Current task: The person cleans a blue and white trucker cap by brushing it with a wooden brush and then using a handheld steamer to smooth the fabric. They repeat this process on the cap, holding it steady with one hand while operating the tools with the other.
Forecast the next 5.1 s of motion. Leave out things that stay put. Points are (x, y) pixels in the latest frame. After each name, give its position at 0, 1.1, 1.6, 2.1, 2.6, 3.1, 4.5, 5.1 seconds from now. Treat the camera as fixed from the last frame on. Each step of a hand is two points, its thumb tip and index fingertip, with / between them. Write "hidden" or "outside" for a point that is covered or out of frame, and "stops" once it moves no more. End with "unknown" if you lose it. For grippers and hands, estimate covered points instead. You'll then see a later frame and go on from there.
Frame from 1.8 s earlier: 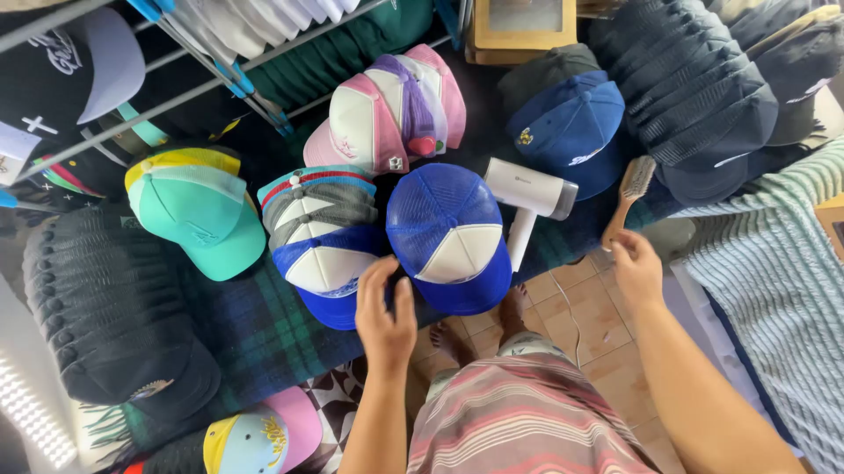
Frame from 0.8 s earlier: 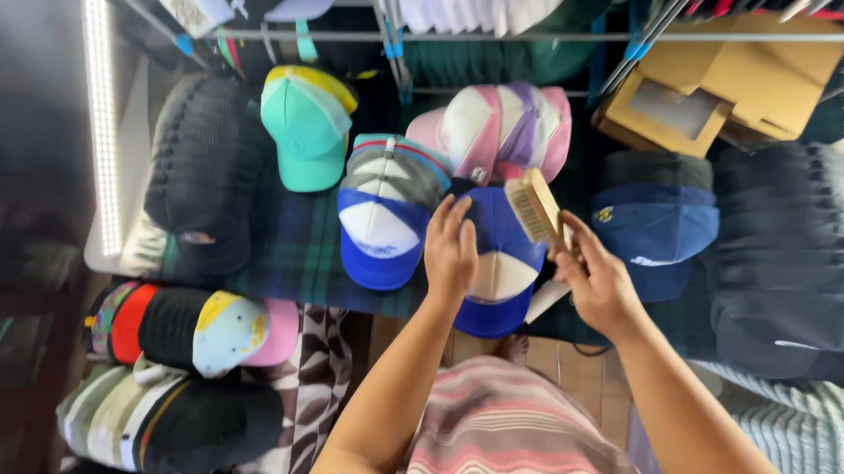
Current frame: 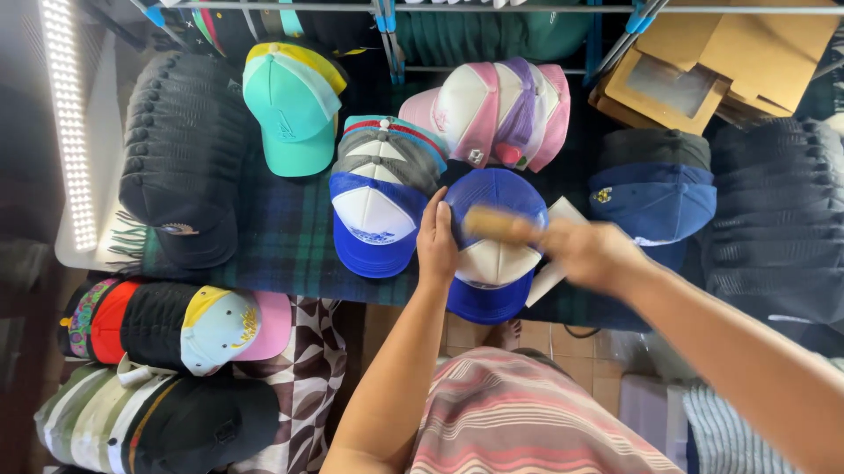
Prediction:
wooden brush: (512, 229) (462, 182) (463, 172) (464, 161) (560, 302) (549, 199) (482, 188) (440, 226)
left hand: (441, 205)/(444, 188) (452, 289)/(447, 286) (450, 293)/(447, 292) (449, 292)/(445, 292) (451, 295)/(440, 273) (469, 285)/(429, 233) (467, 289)/(429, 242) (468, 290)/(430, 247)
right hand: (556, 247)/(531, 238) (495, 198)/(461, 200) (424, 223)/(425, 235) (481, 153)/(473, 149) (576, 332)/(576, 312) (559, 240)/(558, 210) (519, 221)/(517, 201) (473, 235)/(449, 228)

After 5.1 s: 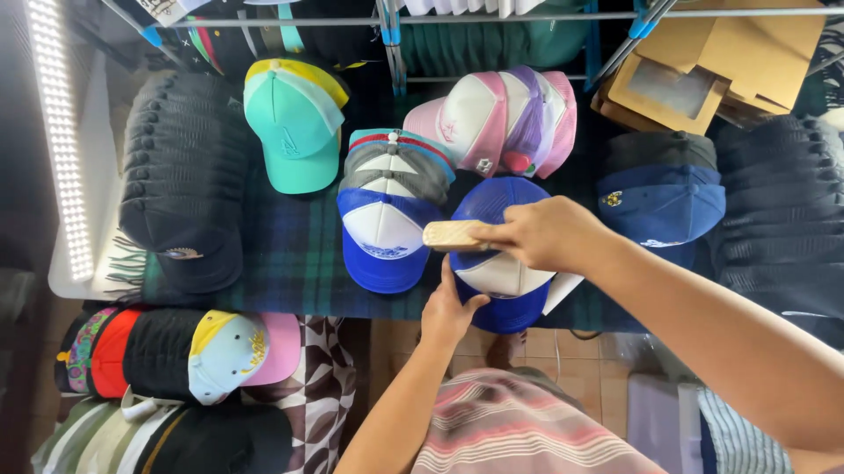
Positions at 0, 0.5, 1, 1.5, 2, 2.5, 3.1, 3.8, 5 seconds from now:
wooden brush: (464, 236) (464, 180) (584, 316) (595, 218) (568, 308) (549, 359) (454, 316) (564, 297) (584, 358)
left hand: (488, 298)/(446, 256) (486, 296)/(445, 260) (486, 292)/(445, 258) (487, 291)/(443, 260) (485, 293)/(444, 260) (473, 291)/(452, 269) (417, 277)/(454, 275) (453, 285)/(464, 288) (446, 281)/(460, 299)
right hand: (498, 243)/(473, 237) (480, 180)/(473, 181) (586, 360)/(575, 338) (569, 252)/(573, 236) (564, 343)/(574, 318) (556, 390)/(561, 362) (468, 323)/(468, 316) (555, 309)/(569, 284) (601, 372)/(601, 347)

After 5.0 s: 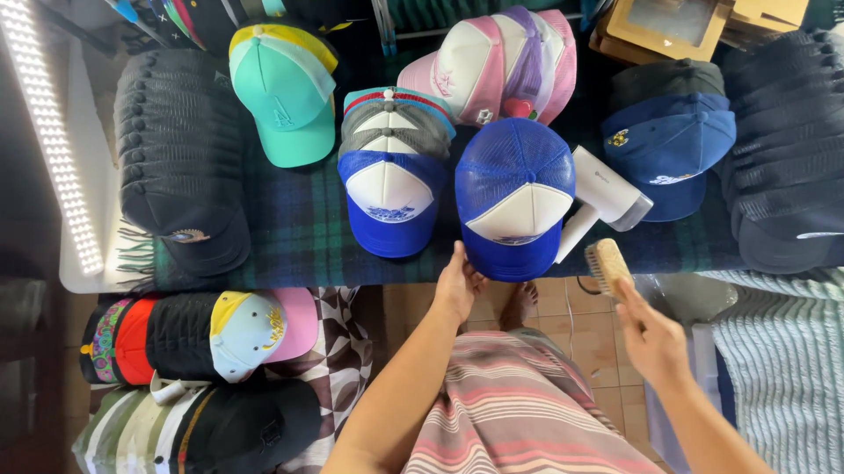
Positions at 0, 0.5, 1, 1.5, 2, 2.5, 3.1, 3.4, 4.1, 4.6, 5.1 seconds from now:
wooden brush: (613, 278) (594, 175) (581, 107) (627, 162) (698, 217) (677, 222) stops
white handheld steamer: (603, 194) (603, 194) (603, 194) (603, 194) (603, 194) (609, 188) (656, 173) (658, 139) (663, 144) (630, 103) (568, 70)
blue and white trucker cap: (514, 198) (512, 196) (515, 197) (510, 202) (506, 205) (513, 200) (531, 183) (533, 185) (535, 182) (531, 183) (535, 189)
left hand: (458, 240)/(474, 256) (485, 248)/(483, 247) (485, 251)/(484, 248) (487, 253)/(481, 252) (484, 256)/(483, 256) (486, 252)/(475, 242) (513, 162)/(502, 134) (512, 158)/(509, 132) (510, 158)/(511, 130) (510, 159)/(509, 132) (514, 161)/(496, 131)
right hand: (624, 311)/(623, 285) (597, 211)/(606, 181) (604, 147)/(595, 140) (616, 220)/(631, 181) (679, 237)/(690, 233) (559, 224)/(575, 228) (635, 228)/(645, 216) (640, 207)/(646, 192) (651, 215)/(651, 199) (641, 176)/(657, 130) (605, 137)/(594, 80)

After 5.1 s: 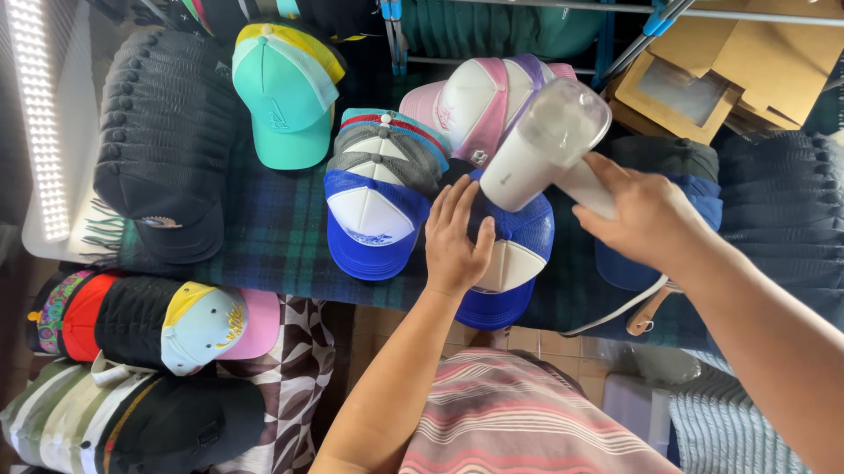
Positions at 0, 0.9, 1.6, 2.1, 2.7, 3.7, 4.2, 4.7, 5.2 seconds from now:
white handheld steamer: (547, 151) (482, 198) (390, 240) (376, 293) (366, 186) (594, 157) (607, 261) (602, 188) (604, 197)
blue and white trucker cap: (504, 250) (486, 260) (490, 258) (492, 247) (495, 244) (492, 245) (507, 245) (516, 244) (521, 243)
left hand: (488, 219)/(476, 185) (452, 279)/(425, 246) (443, 301)/(435, 277) (442, 299)/(441, 293) (444, 305)/(441, 287) (445, 298)/(432, 275) (515, 212)/(507, 186) (513, 204)/(517, 177) (505, 204)/(514, 181)
right hand: (580, 214)/(580, 154) (542, 241)/(520, 192) (470, 243)/(416, 214) (427, 268)/(400, 269) (417, 184)/(401, 174) (624, 200)/(624, 165) (602, 308)/(619, 283) (601, 235)/(613, 209) (617, 245)/(622, 213)

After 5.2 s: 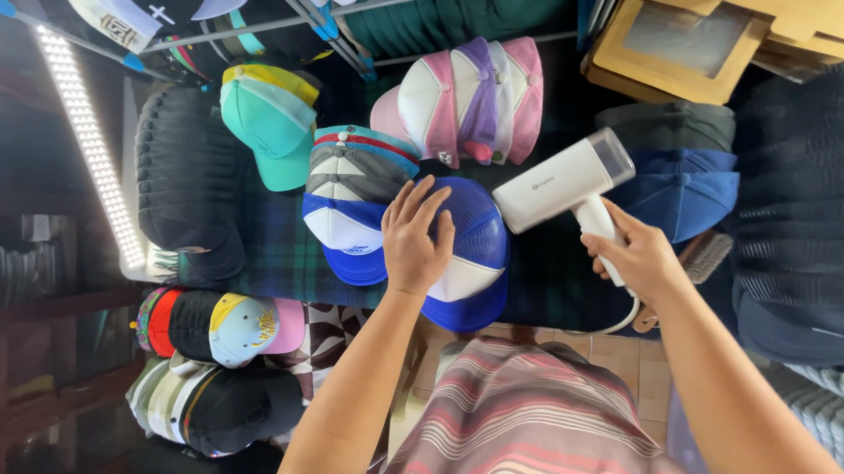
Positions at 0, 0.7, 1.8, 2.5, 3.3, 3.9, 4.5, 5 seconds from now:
white handheld steamer: (567, 188) (530, 140) (547, 149) (561, 169) (577, 238) (566, 282) (581, 237) (577, 301)
blue and white trucker cap: (463, 252) (467, 244) (461, 249) (461, 249) (467, 244) (472, 239) (461, 248) (441, 254)
right hand: (589, 239)/(600, 200) (567, 178)/(562, 140) (573, 196)/(574, 159) (576, 219)/(586, 179) (574, 295)/(583, 270) (554, 327)/(552, 322) (562, 276)/(567, 279) (545, 330)/(550, 331)

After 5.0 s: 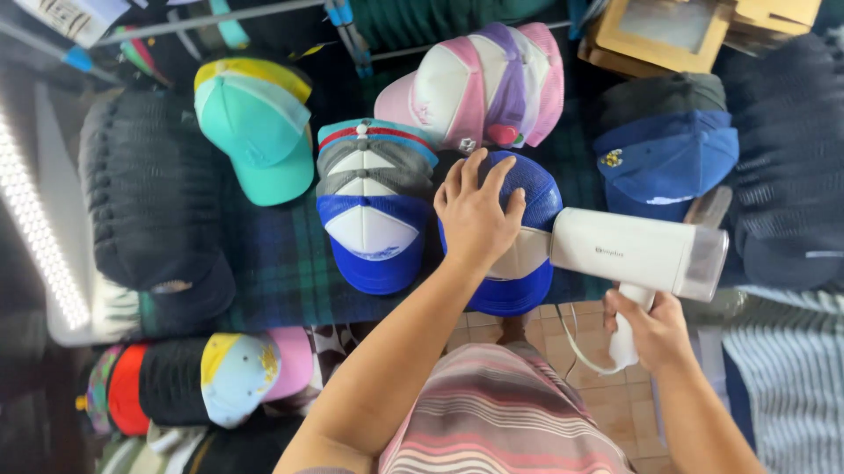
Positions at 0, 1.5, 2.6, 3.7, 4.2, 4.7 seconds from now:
white handheld steamer: (638, 261) (559, 273) (437, 313) (535, 325) (560, 313) (591, 274)
blue and white trucker cap: (508, 233) (501, 232) (510, 229) (518, 220) (526, 214) (529, 217)
left hand: (519, 193)/(511, 161) (511, 183)/(514, 154) (511, 182)/(514, 152) (510, 174)/(513, 149) (506, 164)/(502, 137) (507, 158)/(492, 142)
right hand: (612, 296)/(614, 296) (525, 318)/(537, 331) (459, 344)/(462, 323) (555, 335)/(555, 316) (576, 310)/(574, 302) (585, 297)/(588, 278)

